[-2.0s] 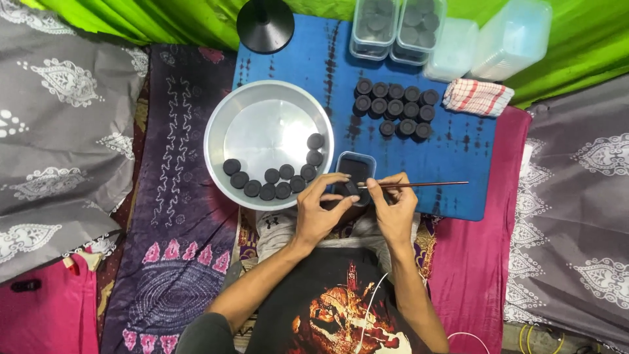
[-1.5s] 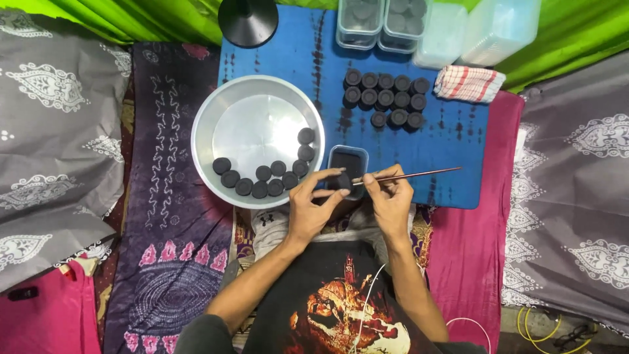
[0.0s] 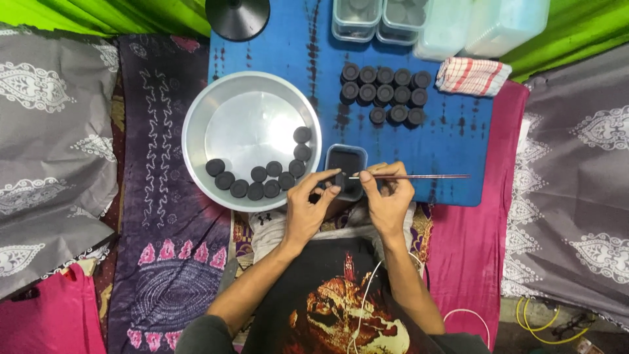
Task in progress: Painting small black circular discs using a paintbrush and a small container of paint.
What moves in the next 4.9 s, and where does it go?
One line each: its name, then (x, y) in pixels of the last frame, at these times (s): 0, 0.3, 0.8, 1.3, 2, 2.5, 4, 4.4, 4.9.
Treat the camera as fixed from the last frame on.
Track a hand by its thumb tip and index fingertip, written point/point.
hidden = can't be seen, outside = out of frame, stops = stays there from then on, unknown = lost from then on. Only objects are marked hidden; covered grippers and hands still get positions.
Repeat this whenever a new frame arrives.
thin red-handled paintbrush: (409, 176) (404, 173) (406, 170) (407, 169) (402, 173) (405, 174) (406, 172) (401, 169) (397, 171)
left hand: (340, 183)/(341, 167) (340, 185)/(342, 170) (339, 187)/(343, 174) (341, 185)/(340, 169) (341, 191)/(328, 179) (338, 193)/(323, 181) (337, 194)/(320, 166) (335, 192)/(318, 163) (334, 192)/(333, 175)
right hand: (362, 171)/(372, 177) (357, 173)/(367, 176) (356, 169)/(368, 174) (357, 168)/(369, 174) (358, 176)/(368, 180) (357, 176)/(368, 182) (357, 170)/(369, 175) (352, 168)/(364, 174) (348, 175)/(361, 179)

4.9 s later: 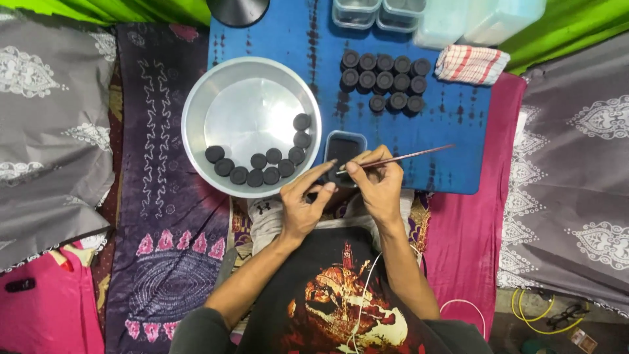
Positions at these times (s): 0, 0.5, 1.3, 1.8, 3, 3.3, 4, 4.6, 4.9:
thin red-handled paintbrush: (395, 158) (395, 159) (398, 165) (401, 173) (399, 172) (401, 168) (402, 167) (397, 162) (399, 162)
left hand: (332, 180)/(332, 163) (332, 178)/(333, 162) (337, 178)/(316, 159) (336, 182)/(316, 176) (334, 182)/(319, 160) (335, 180)/(325, 163) (332, 175)/(326, 158) (333, 178)/(327, 155) (333, 178)/(326, 153)

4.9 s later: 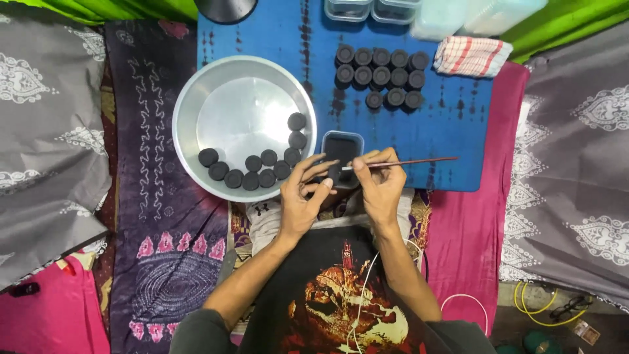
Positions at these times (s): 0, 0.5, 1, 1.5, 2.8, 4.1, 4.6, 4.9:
thin red-handled paintbrush: (398, 163) (399, 167) (399, 166) (398, 167) (399, 166) (416, 169) (416, 144) (411, 150)
small black disc: (334, 172) (337, 173) (336, 172) (337, 171) (335, 170) (343, 178) (355, 164) (365, 163)
left hand: (331, 180)/(324, 155) (333, 181)/(326, 155) (334, 180)/(326, 153) (334, 180)/(325, 153) (332, 177)/(334, 160) (340, 179)/(336, 173) (356, 165)/(353, 155) (366, 162)/(362, 144)
right hand: (356, 159)/(367, 165) (351, 164)/(364, 170) (350, 158)/(364, 167) (349, 159)/(364, 166) (351, 163)/(362, 169) (367, 166)/(376, 167) (395, 170)/(423, 146) (403, 159)/(417, 146)

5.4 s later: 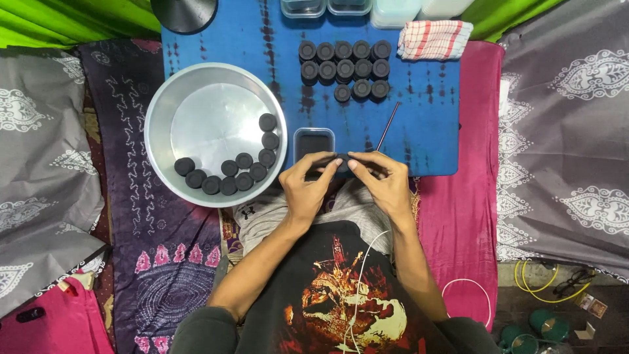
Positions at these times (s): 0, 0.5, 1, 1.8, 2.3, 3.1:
small black disc: (343, 162) (349, 159) (335, 169) (259, 163) (248, 162) (260, 181)
left hand: (340, 160)/(334, 155) (350, 174)/(339, 153) (327, 173)/(329, 160) (227, 178)/(223, 174) (226, 171)/(222, 166) (243, 183)/(249, 180)
right hand: (348, 165)/(350, 157) (360, 161)/(362, 155) (345, 172)/(349, 161) (267, 163)/(266, 154) (250, 159)/(251, 154) (265, 169)/(272, 154)

